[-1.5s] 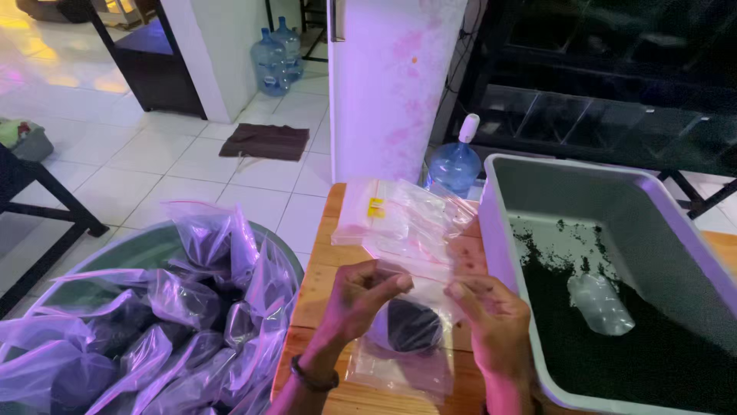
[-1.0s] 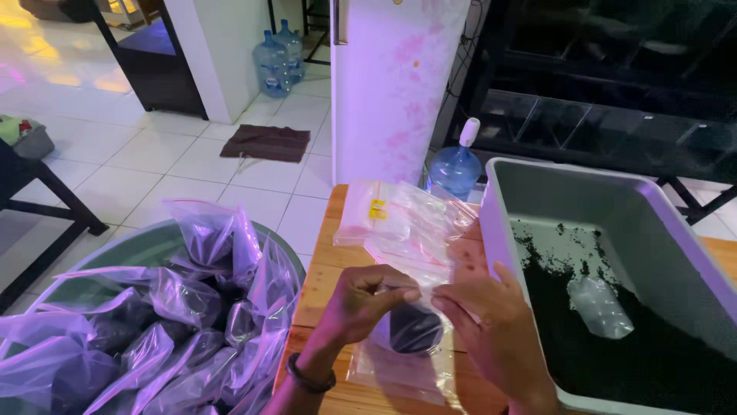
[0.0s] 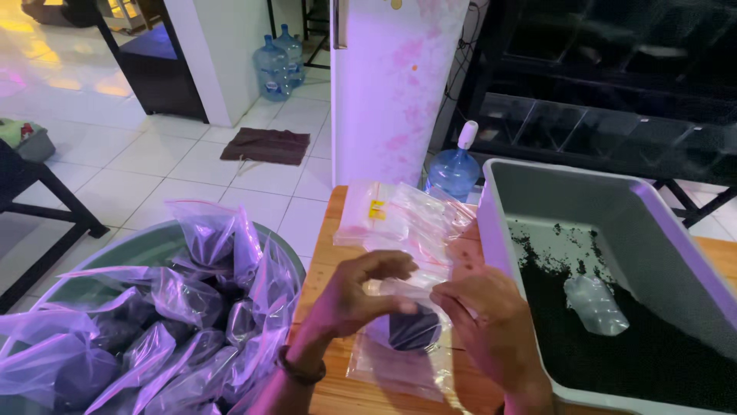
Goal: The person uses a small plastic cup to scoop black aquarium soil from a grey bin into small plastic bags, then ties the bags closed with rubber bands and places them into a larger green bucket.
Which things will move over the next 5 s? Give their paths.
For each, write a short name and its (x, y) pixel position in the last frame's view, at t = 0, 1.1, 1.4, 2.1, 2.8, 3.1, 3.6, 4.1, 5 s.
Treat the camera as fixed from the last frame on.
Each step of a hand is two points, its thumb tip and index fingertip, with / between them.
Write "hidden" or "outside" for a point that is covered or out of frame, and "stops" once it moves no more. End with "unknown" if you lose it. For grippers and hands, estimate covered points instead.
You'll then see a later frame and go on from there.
filled zip bag of black soil: (412, 323) (394, 311) (290, 306) (117, 292) (122, 228) (143, 243) (152, 247) (164, 241) (150, 242)
left hand: (414, 310)/(410, 260) (375, 277)/(376, 276) (275, 271)/(283, 259) (78, 256)/(86, 245) (96, 193)/(96, 188) (120, 233)/(127, 227) (130, 235)/(137, 229) (144, 217)/(136, 205) (391, 320)/(381, 304)
right hand: (431, 300)/(436, 297) (472, 283)/(472, 275) (391, 252)/(393, 245) (190, 228)/(188, 220) (152, 184)/(151, 187) (173, 217)/(171, 222) (183, 221)/(181, 225) (192, 229)/(197, 227) (407, 308)/(415, 306)

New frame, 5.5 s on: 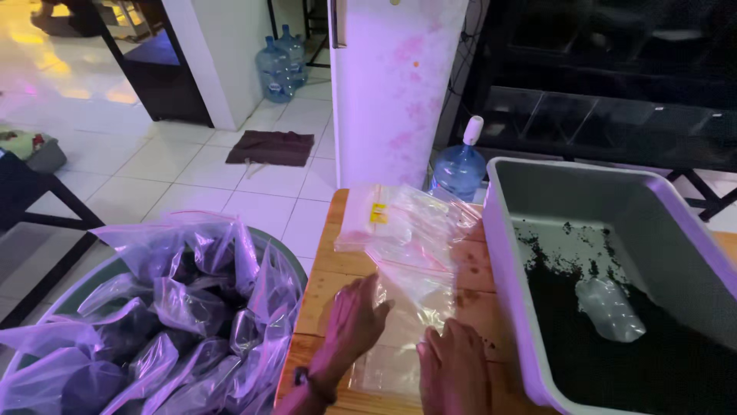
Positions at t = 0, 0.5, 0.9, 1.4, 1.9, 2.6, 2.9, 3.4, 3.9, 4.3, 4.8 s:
clear zip bag with red seal: (403, 334) (402, 325) (401, 336) (384, 310) (396, 314) (401, 303) (440, 317) (616, 233) (584, 250) (589, 236) (579, 228)
clear plastic scoop cup: (610, 309) (610, 309) (610, 309) (610, 309) (610, 309) (610, 309) (610, 309) (610, 309) (610, 309) (597, 299) (605, 295)
left hand: (391, 303)/(377, 275) (406, 277)/(404, 269) (401, 299)/(417, 295) (419, 305)/(416, 292) (425, 332)/(431, 340) (395, 340)/(410, 338) (398, 375)/(404, 342) (554, 264)/(546, 272) (546, 252)/(546, 251) (553, 251)/(553, 248) (544, 253)/(549, 247)
right hand: (422, 345)/(426, 338) (420, 349)/(428, 330) (445, 315)/(459, 282) (443, 332)/(441, 333) (422, 354)/(431, 355) (451, 336)/(429, 317) (489, 342)/(477, 323) (704, 268)/(694, 286) (664, 301)/(646, 266) (611, 323)/(610, 292) (611, 308)/(600, 275)

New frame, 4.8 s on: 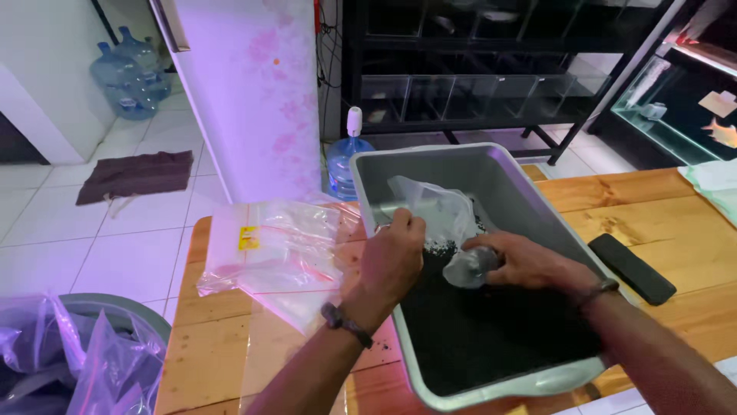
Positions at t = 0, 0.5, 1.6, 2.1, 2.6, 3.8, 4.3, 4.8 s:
clear zip bag with red seal: (435, 212) (430, 209) (452, 234) (438, 231) (425, 223) (435, 220) (446, 226) (447, 233)
clear plastic scoop cup: (472, 266) (467, 246) (514, 285) (463, 207) (493, 179) (451, 281) (490, 295) (482, 206)
left hand: (412, 243)/(415, 236) (411, 242)/(414, 233) (437, 247)/(430, 243) (439, 242)/(434, 238) (414, 231)/(413, 232) (431, 222)/(420, 229) (440, 235)/(430, 240) (438, 237)/(436, 233)
right hand: (478, 278)/(466, 249) (475, 235)/(473, 208) (529, 290)/(494, 273) (462, 229)/(465, 187) (492, 200)/(501, 160) (464, 293)/(436, 266) (503, 316)/(482, 301) (492, 224)/(484, 186)

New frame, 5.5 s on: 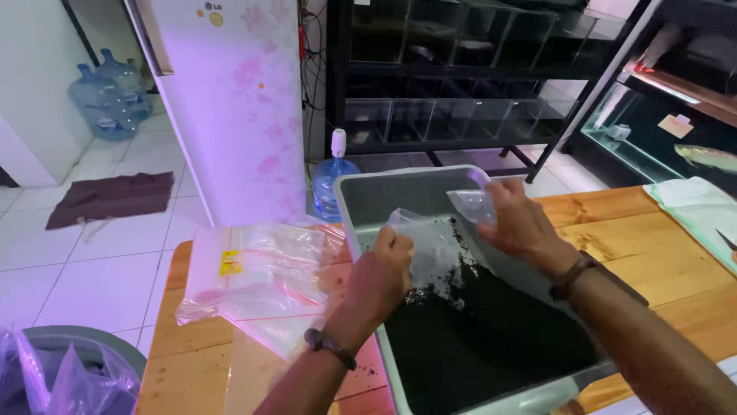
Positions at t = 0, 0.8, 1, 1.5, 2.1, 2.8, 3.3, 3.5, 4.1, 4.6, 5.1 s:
clear plastic scoop cup: (476, 205) (459, 280) (468, 280) (457, 310) (469, 316) (426, 219) (461, 205) (464, 241) (440, 333) (471, 275) (426, 221)
right hand: (472, 226)/(481, 193) (471, 257)/(465, 235) (490, 287)/(471, 260) (473, 327)/(444, 299) (486, 325)/(459, 313) (423, 234)/(423, 199) (450, 221)/(472, 189) (468, 256)/(477, 233) (456, 350)/(429, 324) (482, 281)/(476, 285) (427, 243)/(428, 203)

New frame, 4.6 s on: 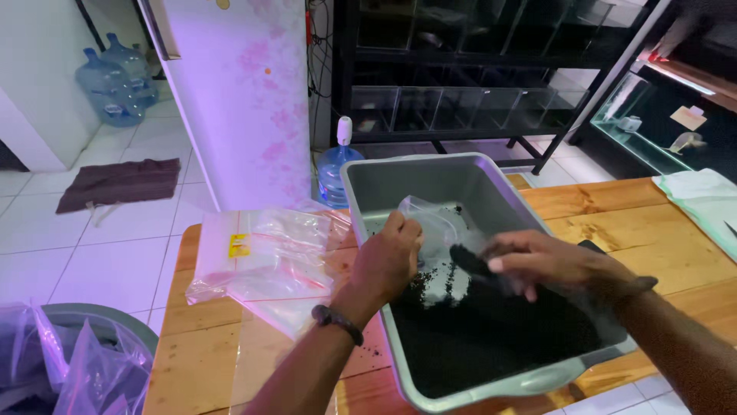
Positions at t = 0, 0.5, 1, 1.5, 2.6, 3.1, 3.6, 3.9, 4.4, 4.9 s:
clear plastic scoop cup: (478, 261) (434, 207) (483, 203) (461, 311) (467, 215) (436, 203) (487, 254) (450, 308) (445, 334) (487, 247)
right hand: (489, 266)/(482, 271) (434, 229)/(436, 189) (478, 218)/(503, 186) (474, 332)/(460, 295) (469, 229)/(483, 200) (443, 213)/(447, 177) (493, 274)/(511, 241) (458, 335)/(454, 295) (453, 362)/(447, 331) (499, 258)/(492, 257)

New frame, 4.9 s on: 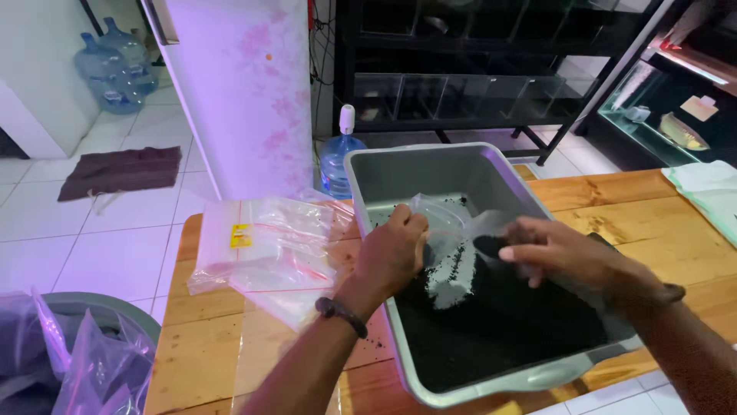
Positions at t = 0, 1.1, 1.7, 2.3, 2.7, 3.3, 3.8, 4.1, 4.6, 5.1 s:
clear plastic scoop cup: (493, 240) (498, 220) (464, 316) (482, 289) (477, 210) (448, 187) (485, 264) (444, 305) (452, 330) (499, 237)
right hand: (505, 251)/(497, 250) (493, 233)/(523, 205) (481, 340)/(469, 317) (491, 298)/(474, 294) (476, 223)/(481, 213) (445, 210)/(464, 165) (486, 280)/(503, 255) (450, 330)/(444, 298) (459, 360)/(468, 338) (503, 250)/(489, 244)

